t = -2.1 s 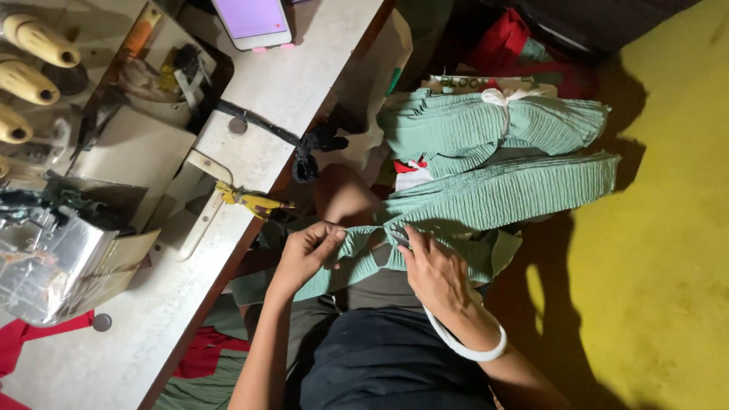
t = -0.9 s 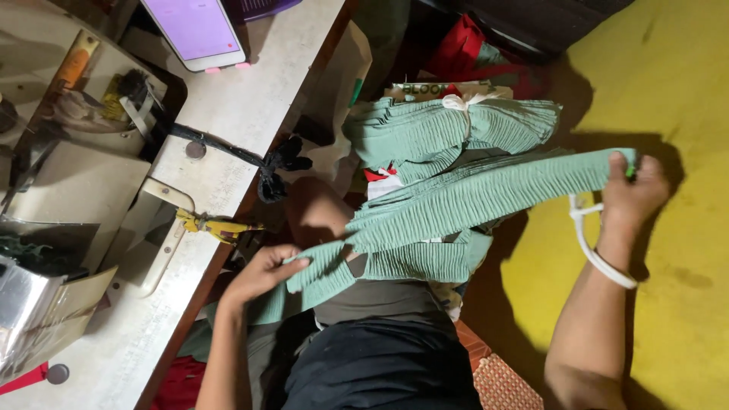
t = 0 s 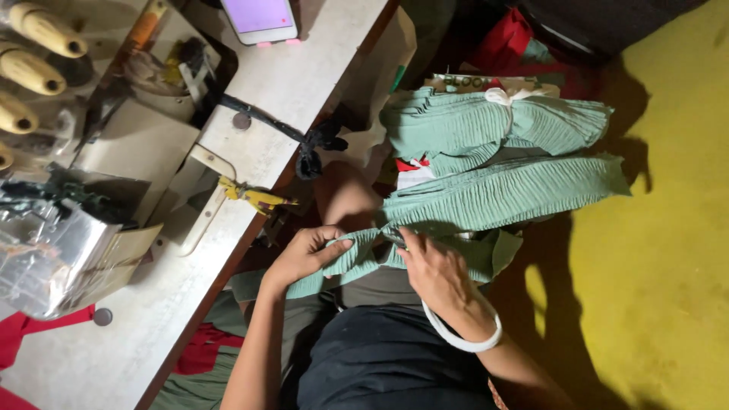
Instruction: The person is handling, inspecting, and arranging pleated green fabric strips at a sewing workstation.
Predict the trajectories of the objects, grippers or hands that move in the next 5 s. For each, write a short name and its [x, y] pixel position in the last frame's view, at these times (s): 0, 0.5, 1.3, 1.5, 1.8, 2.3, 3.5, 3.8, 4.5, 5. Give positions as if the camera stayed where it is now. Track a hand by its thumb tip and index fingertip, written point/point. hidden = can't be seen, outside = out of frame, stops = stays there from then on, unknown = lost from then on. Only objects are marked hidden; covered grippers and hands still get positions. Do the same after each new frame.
green-handled thread snips with white cord: [395, 237] [389, 242] [389, 242] [385, 240] [441, 245] [558, 145] [510, 270] [667, 248] [648, 179] [401, 231]
pleated green fabric strip: [507, 191] [495, 192] [495, 185] [496, 188] [496, 188] [492, 196] [502, 193] [502, 193] hidden hidden
pleated green fabric strip: [345, 257] [344, 264] [342, 269] [343, 269] [340, 267] [312, 265] [425, 268] [497, 252] [503, 191] [502, 184]
left hand: [347, 243]/[342, 254] [351, 252]/[341, 264] [353, 256]/[340, 267] [355, 256]/[342, 267] [348, 256]/[343, 266] [410, 255]/[408, 251] [425, 260]/[418, 273] [359, 292]/[359, 284] [356, 232]/[352, 245] [368, 244]/[357, 255]
right hand: [397, 248]/[400, 231] [387, 251]/[392, 233] [386, 251]/[391, 232] [385, 247]/[386, 232] [419, 248]/[429, 223] [541, 152]/[565, 156] [481, 281]/[483, 227] [625, 227]/[643, 222] [616, 159]/[672, 161] [399, 243]/[406, 224]

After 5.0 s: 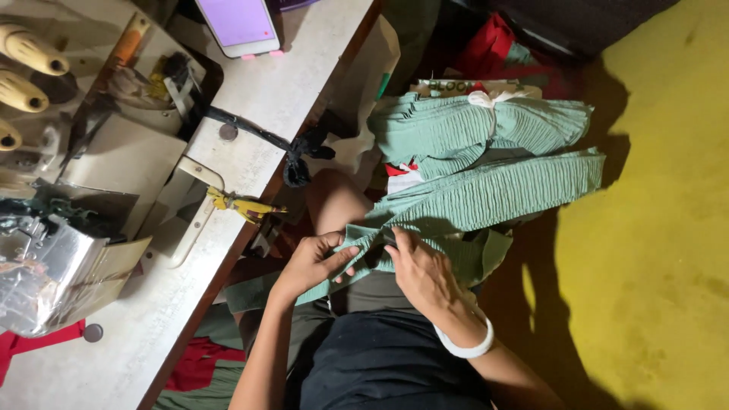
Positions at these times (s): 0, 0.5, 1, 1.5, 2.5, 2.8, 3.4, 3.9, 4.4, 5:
green-handled thread snips with white cord: [390, 237] [409, 251] [646, 207] [624, 179] [377, 239] [398, 245] outside [699, 227] [682, 197] [640, 176]
pleated green fabric strip: [347, 260] [346, 261] [450, 234] [483, 202] [487, 186] [487, 186] [487, 186] [487, 186] hidden hidden
pleated green fabric strip: hidden hidden hidden [315, 270] [340, 264] [367, 250] [506, 223] [502, 212] [501, 218] [485, 199]
pleated green fabric strip: hidden hidden hidden hidden hidden hidden hidden [300, 265] [321, 282] [381, 256]
left hand: [356, 252]/[346, 263] [358, 258]/[344, 271] [324, 284]/[315, 291] [326, 243]/[324, 255] [353, 248]/[349, 258] [369, 268]/[359, 250] [312, 257]/[306, 265] [289, 242]/[293, 240] [328, 287]/[305, 284] [327, 241]/[323, 245]
right hand: [388, 249]/[394, 229] [388, 256]/[399, 219] [606, 202]/[624, 194] [611, 168]/[620, 181] [374, 241]/[378, 229] [383, 240]/[383, 246] [702, 202]/outside [680, 211]/[694, 209] [667, 182]/[676, 186] [622, 169]/[628, 170]

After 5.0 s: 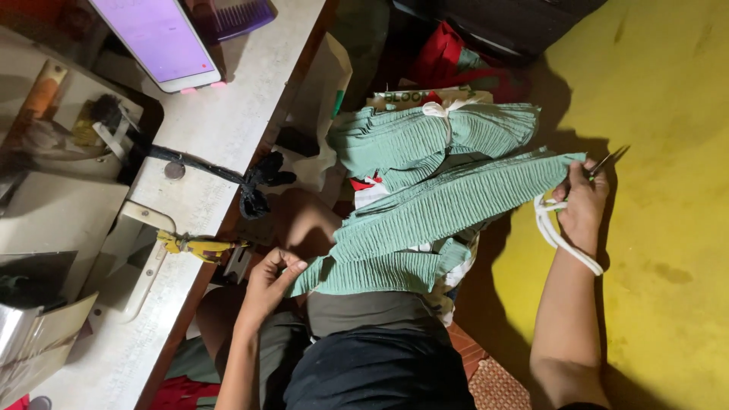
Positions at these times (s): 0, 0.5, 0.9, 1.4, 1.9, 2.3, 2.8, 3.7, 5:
green-handled thread snips with white cord: [597, 169] [572, 175] [553, 189] [347, 256] [401, 275] [670, 203] [597, 169] [584, 164] [387, 267]
pleated green fabric strip: [456, 205] [448, 205] [440, 206] [443, 205] [443, 205] [443, 205] hidden hidden hidden
pleated green fabric strip: [359, 274] [362, 272] [363, 271] [329, 281] [347, 284] [464, 250] [457, 210] [451, 205] [434, 202]
pleated green fabric strip: hidden hidden hidden hidden hidden hidden [353, 277] [359, 277] [332, 292]
left hand: [302, 266]/[298, 271] [313, 265]/[311, 263] [316, 264]/[314, 260] [325, 269]/[320, 270] [344, 291]/[331, 287] [292, 312]/[280, 320] [281, 286]/[270, 304] [290, 265]/[293, 278] [329, 292]/[327, 305]
right hand: [580, 163]/[585, 163] [556, 169]/[559, 162] [533, 180]/[544, 172] [345, 265]/[353, 250] [370, 279]/[383, 275] [640, 183]/[648, 183] [582, 157]/[586, 163] [572, 153]/[581, 163] [358, 267]/[360, 258]

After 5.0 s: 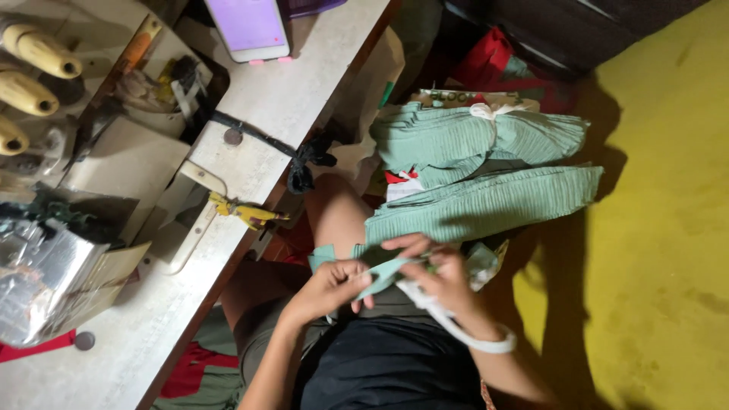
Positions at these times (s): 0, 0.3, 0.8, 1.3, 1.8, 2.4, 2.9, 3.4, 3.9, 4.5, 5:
green-handled thread snips with white cord: [431, 263] [680, 231] [645, 193] [624, 183] [621, 189] [380, 254] [406, 266] outside [641, 182] [641, 186] [312, 289]
pleated green fabric strip: [385, 274] [486, 262] [494, 215] [480, 210] [479, 208] [490, 206] [490, 206] [490, 206] hidden hidden hidden
pleated green fabric strip: hidden hidden [391, 279] [376, 273] [380, 270] [357, 283] [381, 267] [494, 252] [500, 193] [502, 190] [338, 304]
left hand: [369, 279]/[365, 291] [336, 316]/[329, 316] [335, 264]/[331, 271] [333, 252]/[332, 259] [340, 251]/[339, 256] [353, 261]/[349, 264] [376, 284]/[367, 265] [345, 284]/[342, 277] [388, 245]/[401, 225] [388, 241]/[403, 221] [342, 279]/[362, 260]
right hand: [402, 259]/[405, 250] [643, 216]/[655, 215] [633, 182]/[639, 191] [611, 172]/[616, 182] [608, 175]/[622, 185] [375, 264]/[387, 248] [375, 263]/[386, 270] [685, 225]/[694, 224] [622, 176]/[623, 170] [601, 168]/[659, 168] [361, 280]/[356, 256]

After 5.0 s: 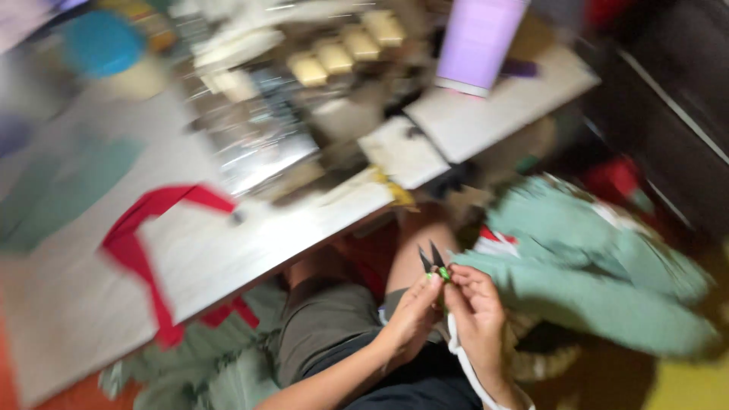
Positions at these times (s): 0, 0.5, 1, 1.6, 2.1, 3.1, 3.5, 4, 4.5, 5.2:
green-handled thread snips with white cord: [437, 270] [309, 272] [75, 191] [139, 157] stops
short pleated green fabric strip: [34, 194] [34, 194] [34, 194] [34, 194] [45, 232] [61, 212] [56, 201] [44, 207] [38, 235] [283, 307]
crumpled green fabric scrap: [85, 182] [85, 182] [85, 182] [85, 182] [89, 210] [100, 205] [101, 204] [91, 218] [74, 258] [38, 264]
left hand: [437, 283]/[456, 276] [283, 275]/[297, 255] [109, 185]/[57, 181] [90, 205]/[34, 189] [79, 242]/[64, 238] [66, 219]/[64, 227] [94, 217]/[66, 205] [100, 233]/[85, 232] [25, 278]/[11, 269] [178, 287]/[173, 252]
right hand: [450, 292]/[454, 270] [392, 372]/[377, 364] [221, 289]/[210, 278] [259, 340]/[245, 322] [356, 295]/[348, 279] [463, 244]/[489, 215] [464, 247]/[494, 216] [475, 111]/[500, 107] [460, 128]/[478, 112] [267, 331]/[236, 301]

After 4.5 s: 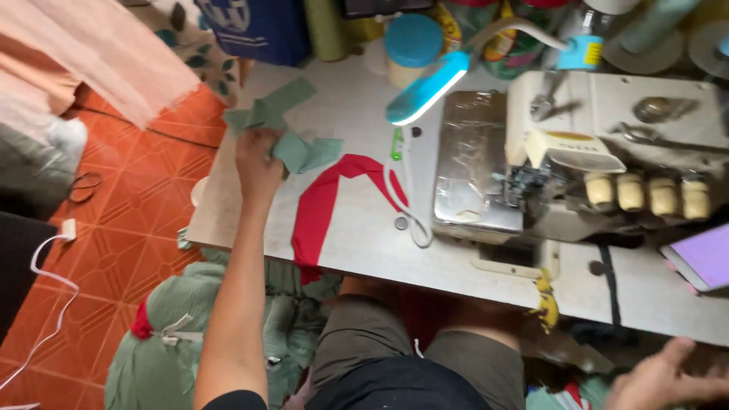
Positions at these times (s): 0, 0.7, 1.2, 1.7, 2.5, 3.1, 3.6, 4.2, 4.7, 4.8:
short pleated green fabric strip: [273, 107] [441, 325] [494, 254] [498, 258] [511, 224] [510, 208] [515, 186] [502, 173] [506, 154] [506, 141]
crumpled green fabric scrap: [294, 150] [286, 135] stops
left hand: [277, 148]/[277, 136] [452, 307]/[483, 286] [490, 185]/[482, 186] [510, 234]/[509, 230] [504, 188]/[497, 181] [498, 202]/[504, 155] [498, 158]/[505, 131] [505, 256]/[512, 220] [507, 221]/[502, 164] [504, 212]/[499, 152]
right hand: [684, 342]/outside [428, 369]/[423, 321] [466, 340]/[452, 318] [466, 302]/[466, 274] [479, 299]/[471, 280] [475, 304]/[480, 280] [475, 304]/[510, 274] [486, 296]/[506, 268] [497, 262]/[510, 238] [497, 252]/[509, 228]

